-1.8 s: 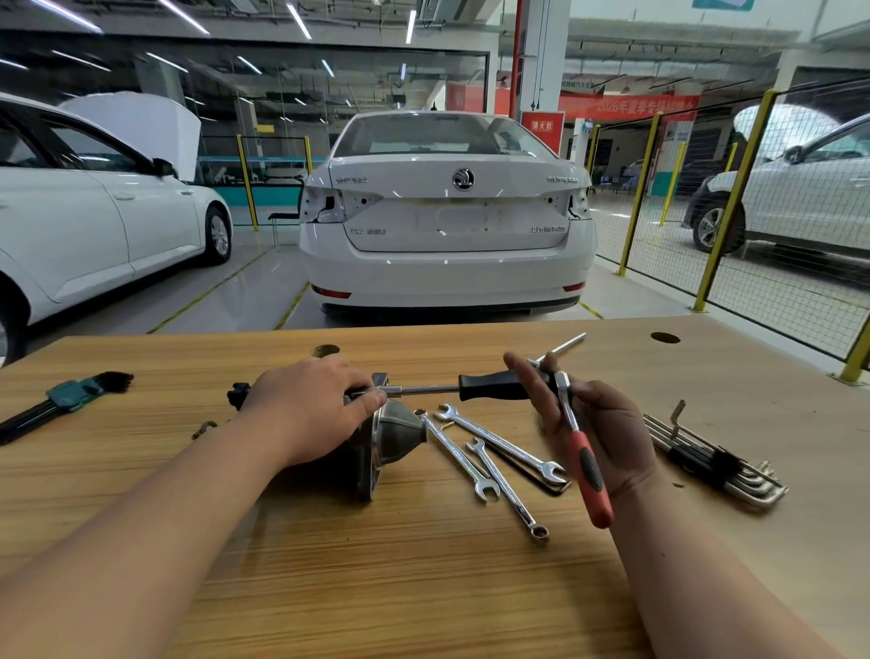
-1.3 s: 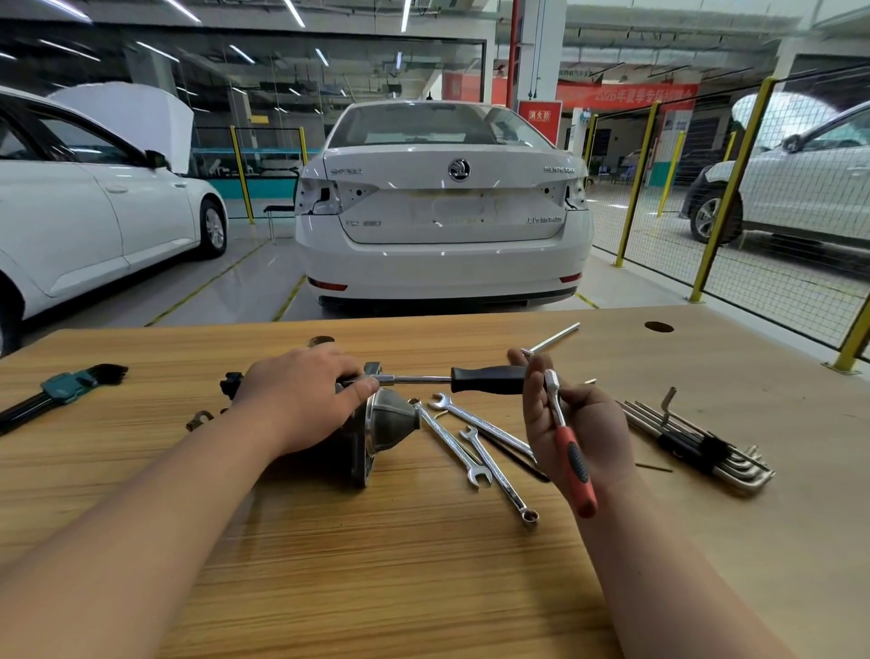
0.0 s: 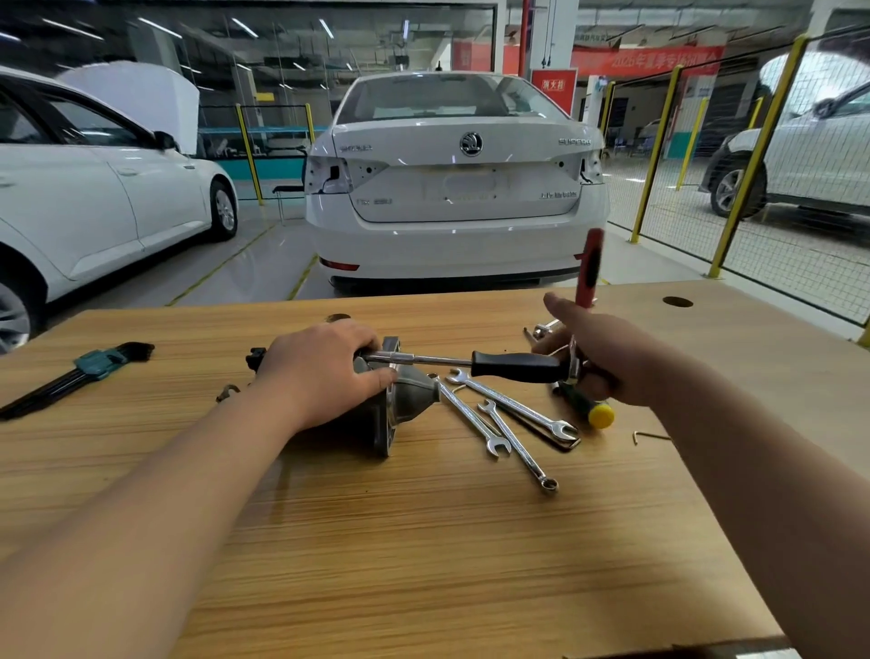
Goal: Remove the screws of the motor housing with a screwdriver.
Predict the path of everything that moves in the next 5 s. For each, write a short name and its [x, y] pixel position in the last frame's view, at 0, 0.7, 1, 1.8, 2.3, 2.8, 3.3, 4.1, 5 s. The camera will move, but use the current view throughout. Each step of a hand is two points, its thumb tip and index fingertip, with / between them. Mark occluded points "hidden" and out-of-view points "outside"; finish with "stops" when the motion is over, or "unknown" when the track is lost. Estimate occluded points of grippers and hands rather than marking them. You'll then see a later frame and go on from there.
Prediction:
black socket screwdriver with red-handled ratchet: [527, 368] [519, 354] [518, 348] [520, 366] [518, 361] [522, 350] [524, 367] [521, 356] [525, 371]
left hand: [401, 363]/[383, 355] [402, 380]/[375, 335] [393, 362]/[372, 342] stops
right hand: [542, 296]/[533, 351] [522, 328]/[532, 341] [539, 309]/[533, 316] [547, 336]/[523, 374] [547, 338]/[534, 318] [539, 352]/[540, 330] [543, 328]/[531, 353] [548, 356]/[538, 337] [549, 336]/[526, 357]

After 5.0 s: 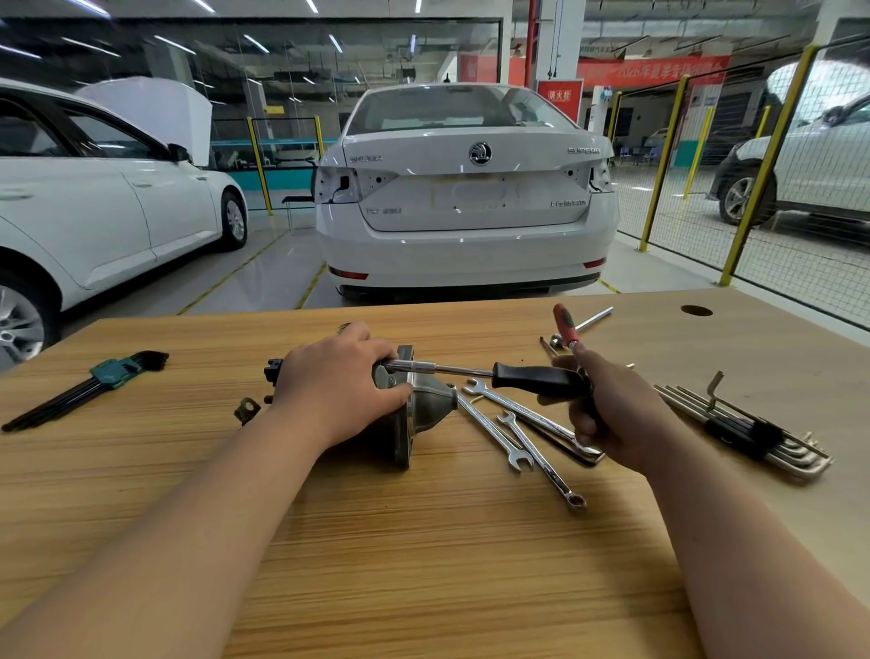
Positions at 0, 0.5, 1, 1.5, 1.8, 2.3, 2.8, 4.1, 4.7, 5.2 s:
black socket screwdriver with red-handled ratchet: [546, 382] [541, 372] [544, 373] [545, 373] [546, 381] [547, 375] [546, 368] [548, 376] [546, 352] [549, 358]
left hand: [415, 377]/[397, 355] [417, 377]/[390, 308] [418, 380]/[403, 339] [418, 381]/[397, 355] [417, 380]/[396, 356] [420, 375]/[399, 344] [424, 397]/[403, 338] [371, 301]/[379, 309] [433, 381]/[414, 354] [433, 347]/[419, 365]
right hand: [571, 345]/[548, 367] [557, 364]/[554, 334] [563, 350]/[552, 341] [561, 368]/[557, 329] [570, 348]/[555, 339] [570, 348]/[558, 336] [560, 352]/[555, 327] [565, 359]/[555, 349] [563, 324]/[550, 319] [572, 357]/[553, 324]

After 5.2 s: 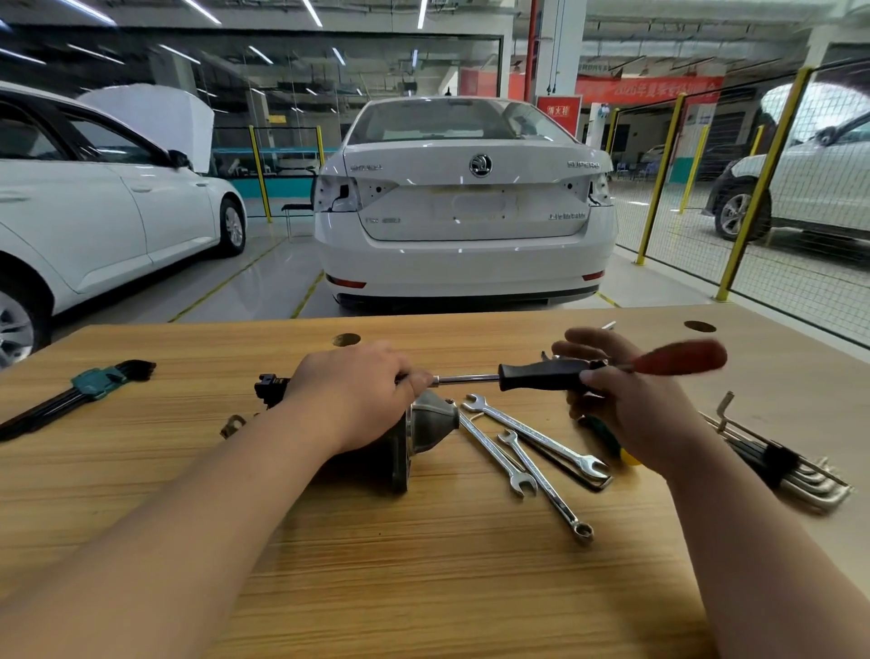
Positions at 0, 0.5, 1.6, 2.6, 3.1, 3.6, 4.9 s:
black socket screwdriver with red-handled ratchet: [553, 375] [550, 390] [556, 379] [554, 376] [554, 392] [555, 381] [551, 393]
left hand: [433, 362]/[417, 381] [436, 364]/[399, 393] [437, 373]/[396, 390] [432, 372]/[401, 379] [431, 376]/[402, 379] [418, 404]/[377, 370] [433, 374]/[411, 370]
right hand: [577, 375]/[559, 340] [595, 360]/[561, 377] [590, 369]/[580, 360] [582, 397]/[576, 360] [591, 347]/[579, 399] [592, 357]/[576, 360] [564, 343]/[551, 376]

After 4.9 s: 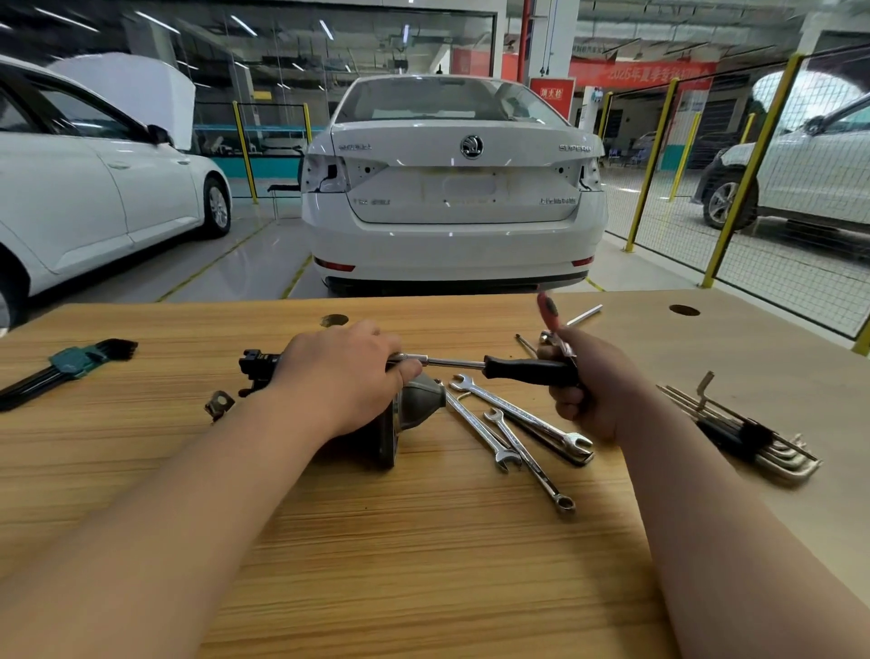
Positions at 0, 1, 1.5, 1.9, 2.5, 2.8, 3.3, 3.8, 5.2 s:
black socket screwdriver with red-handled ratchet: [537, 372] [521, 319] [518, 327] [515, 331] [517, 328] [522, 340] [523, 343] [521, 338] [524, 332]
gray metal starter motor: [353, 405] [365, 364] [364, 356] [360, 355] [360, 354] [357, 362] [356, 366] [354, 372] [356, 375]
left hand: [421, 351]/[398, 349] [419, 317]/[398, 317] [417, 310]/[398, 314] [408, 318]/[390, 317] [413, 317]/[398, 315] [410, 323]/[395, 325] [412, 327]/[391, 333] [417, 346]/[394, 274] [420, 336]/[410, 314]
right hand: [551, 323]/[537, 356] [528, 273]/[522, 302] [547, 284]/[533, 303] [536, 302]/[520, 321] [547, 290]/[539, 292] [546, 301]/[529, 308] [542, 314]/[523, 324] [557, 296]/[547, 297] [542, 295]/[526, 282]

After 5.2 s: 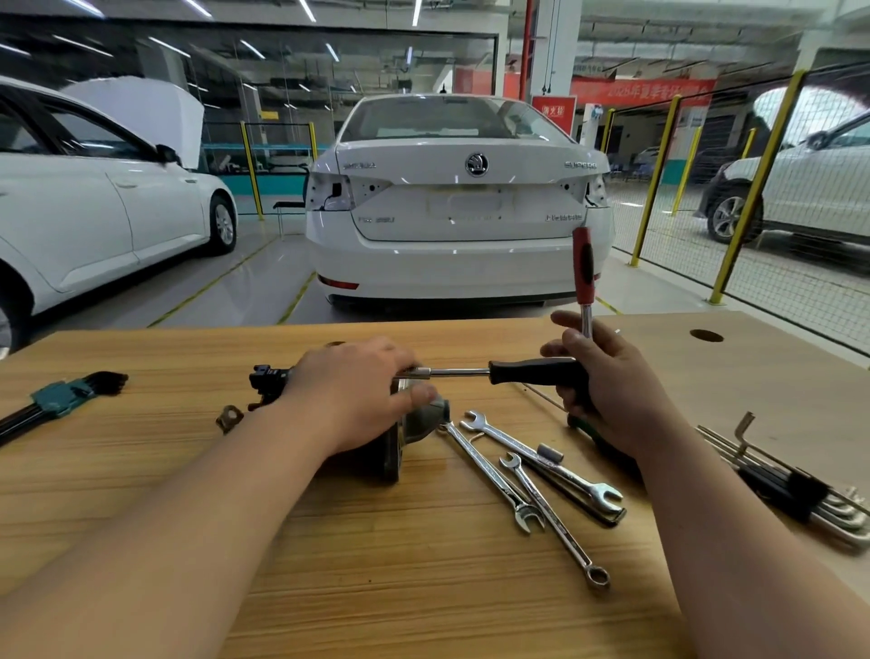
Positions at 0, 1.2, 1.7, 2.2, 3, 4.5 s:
left hand: [430, 377]/[418, 350] [421, 365]/[403, 362] [419, 366]/[404, 353] [417, 367]/[399, 361] [410, 396]/[377, 347] [401, 364]/[390, 359]
right hand: [563, 330]/[545, 316] [577, 346]/[562, 398] [568, 372]/[554, 354] [574, 352]/[565, 360] [578, 348]/[564, 344] [584, 334]/[558, 356]

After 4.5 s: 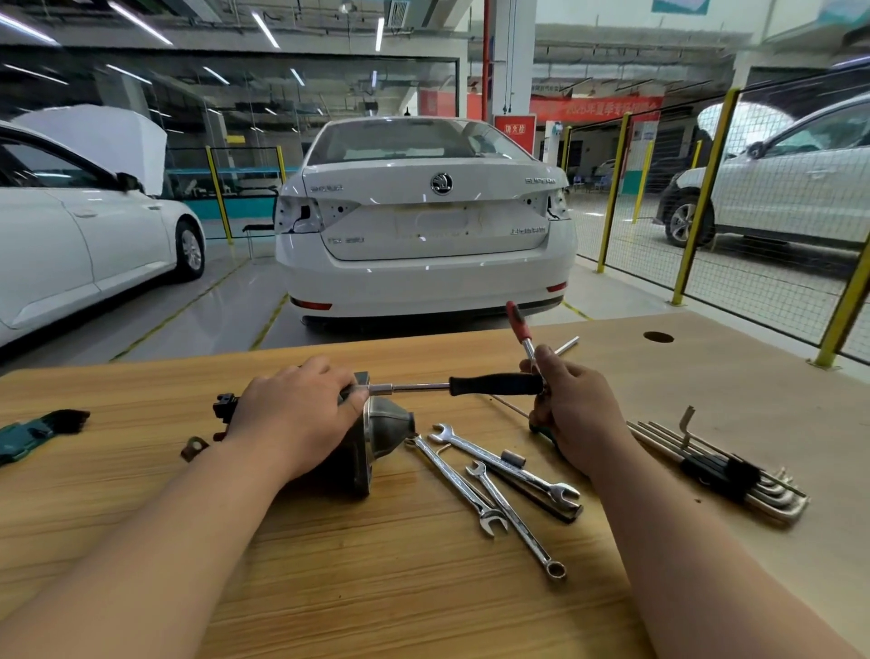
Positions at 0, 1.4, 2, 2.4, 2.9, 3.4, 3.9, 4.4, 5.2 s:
left hand: [364, 382]/[356, 378] [377, 409]/[336, 327] [357, 384]/[354, 339] [361, 386]/[362, 372] [362, 389]/[355, 374] [363, 390]/[359, 374] [361, 393]/[354, 377] [363, 394]/[356, 379] [363, 394]/[350, 359]
right hand: [535, 343]/[515, 365] [534, 355]/[514, 344] [521, 366]/[506, 372] [515, 398]/[506, 371] [522, 364]/[511, 367] [534, 357]/[511, 366] [535, 351]/[519, 358] [534, 362]/[518, 346] [535, 359]/[517, 346]

